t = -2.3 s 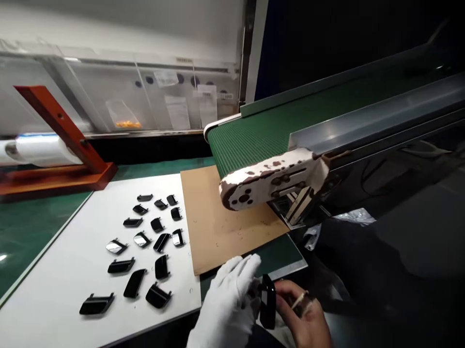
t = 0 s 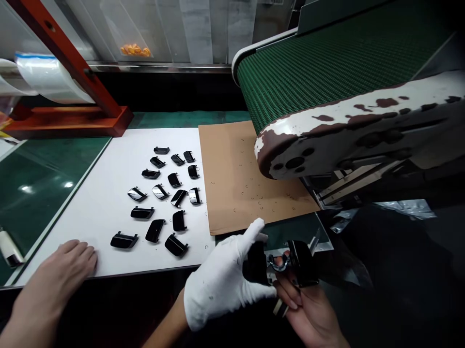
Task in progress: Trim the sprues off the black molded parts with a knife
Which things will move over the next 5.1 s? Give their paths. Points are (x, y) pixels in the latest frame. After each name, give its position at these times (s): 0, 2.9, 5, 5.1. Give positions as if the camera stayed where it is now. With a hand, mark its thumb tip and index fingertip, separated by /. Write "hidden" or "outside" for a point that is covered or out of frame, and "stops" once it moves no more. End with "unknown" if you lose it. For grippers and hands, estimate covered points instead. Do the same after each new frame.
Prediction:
white-handled trimming knife: (280, 305) (333, 270) (312, 290) (311, 291)
glossy black molded part: (256, 264) (227, 220) stops
glossy black molded part: (302, 263) (286, 261) hidden hidden
black plastic sprue: (279, 261) (306, 282) hidden hidden
left hand: (274, 296)/(261, 218) (233, 231)/(231, 213) unknown
right hand: (299, 271)/(290, 272) (303, 274)/(299, 262) unknown

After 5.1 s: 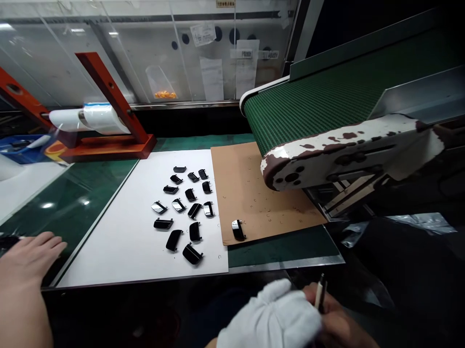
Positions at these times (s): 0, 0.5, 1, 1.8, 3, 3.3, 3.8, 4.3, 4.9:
white-handled trimming knife: (320, 294) (314, 301) (313, 294) (310, 279) (297, 272) (296, 274) (303, 272) (310, 276) (318, 259)
glossy black molded part: hidden hidden (282, 263) (284, 266) (282, 271) (281, 271) (284, 263) (286, 266) (273, 256)
left hand: (294, 325)/(295, 303) (270, 291)/(280, 275) (295, 286)/(281, 240) (319, 318)/(290, 239) (305, 315)/(283, 242) (307, 313)/(282, 243) (312, 314)/(281, 233) (317, 317)/(286, 238) (292, 286)/(270, 229)
right hand: (304, 307)/(293, 309) (311, 299)/(300, 289) unknown

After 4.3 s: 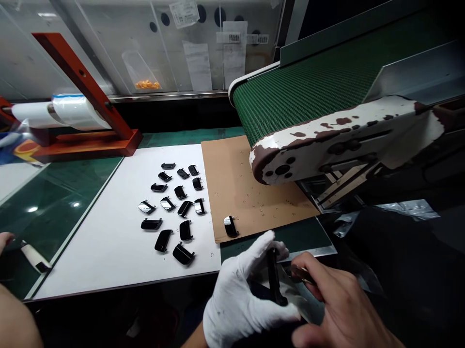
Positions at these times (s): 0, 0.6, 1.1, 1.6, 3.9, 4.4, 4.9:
white-handled trimming knife: (302, 276) (311, 255) (307, 261) (307, 268) hidden (289, 268) (283, 257)
glossy black molded part: (231, 226) (231, 226) (231, 226) (231, 226) (245, 244) (257, 262) (254, 261)
glossy black molded part: (273, 276) (260, 261) (257, 257) (264, 246) (98, 257) (98, 257) hidden
left hand: (309, 320)/(278, 236) (285, 286)/(261, 227) (286, 282)/(261, 227) (276, 275)/(259, 222) (264, 261)/(245, 210) (144, 253)/(157, 234) (286, 298)/(252, 222)
right hand: (304, 339)/(293, 289) (299, 279)/(291, 245) (286, 268)/(287, 268) (282, 259)/(281, 268) unknown

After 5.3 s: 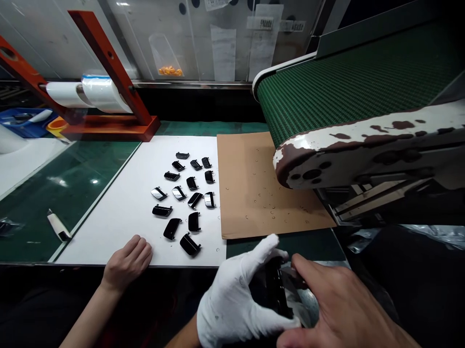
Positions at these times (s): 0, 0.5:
glossy black molded part: (278, 287) (280, 296)
right hand: (278, 347)/(301, 298) outside/(291, 290)

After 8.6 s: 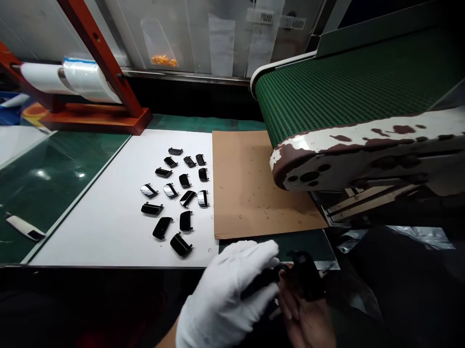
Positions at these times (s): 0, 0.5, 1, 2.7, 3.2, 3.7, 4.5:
white-handled trimming knife: (276, 312) (265, 320) (270, 314) (331, 292) (319, 324) (351, 310) (321, 289)
glossy black molded part: (260, 280) (261, 269) (255, 272) (268, 300) (269, 320) (235, 223) (238, 218)
glossy black molded part: (308, 276) (303, 268) (300, 276) (315, 299) (290, 323) (305, 294) (277, 288)
black plastic sprue: (284, 272) (282, 267) (277, 272) (289, 293) (308, 293) (327, 294) (301, 290)
left hand: (268, 280)/(278, 244) (276, 317)/(252, 228) (274, 308)/(255, 230) (297, 333)/(291, 281) (276, 340)/(281, 309) (239, 232)/(242, 216) (301, 333)/(293, 248)
right hand: (290, 279)/(287, 271) (284, 273)/(280, 269) (287, 278)/(277, 272) (297, 302)/(293, 290) (283, 323)/(296, 347) (325, 293)/(313, 288) (295, 284)/(286, 294)

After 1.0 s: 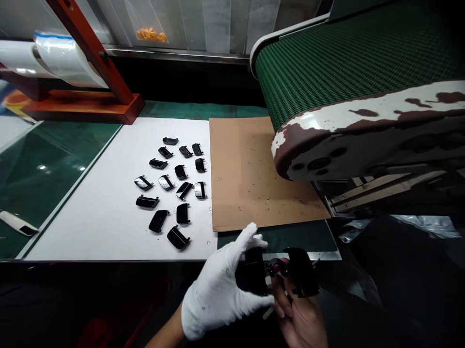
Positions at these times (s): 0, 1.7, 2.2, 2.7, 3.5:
white-handled trimming knife: (270, 310) (335, 288) (320, 318) (356, 306) (324, 285)
glossy black molded part: (254, 270) (268, 299) (269, 317) (233, 216) (235, 212)
glossy black molded part: (302, 272) (317, 295) (290, 317) (306, 288) (277, 284)
black plastic sprue: (277, 268) (289, 289) (310, 288) (330, 288) (302, 287)
left hand: (274, 304)/(254, 224) (297, 331)/(292, 278) (275, 334)/(281, 303) (237, 224)/(241, 208) (302, 331)/(295, 243)
right hand: (288, 273)/(277, 267) (298, 298)/(294, 285) (283, 317)/(296, 340) (328, 289)/(315, 282) (296, 280)/(286, 288)

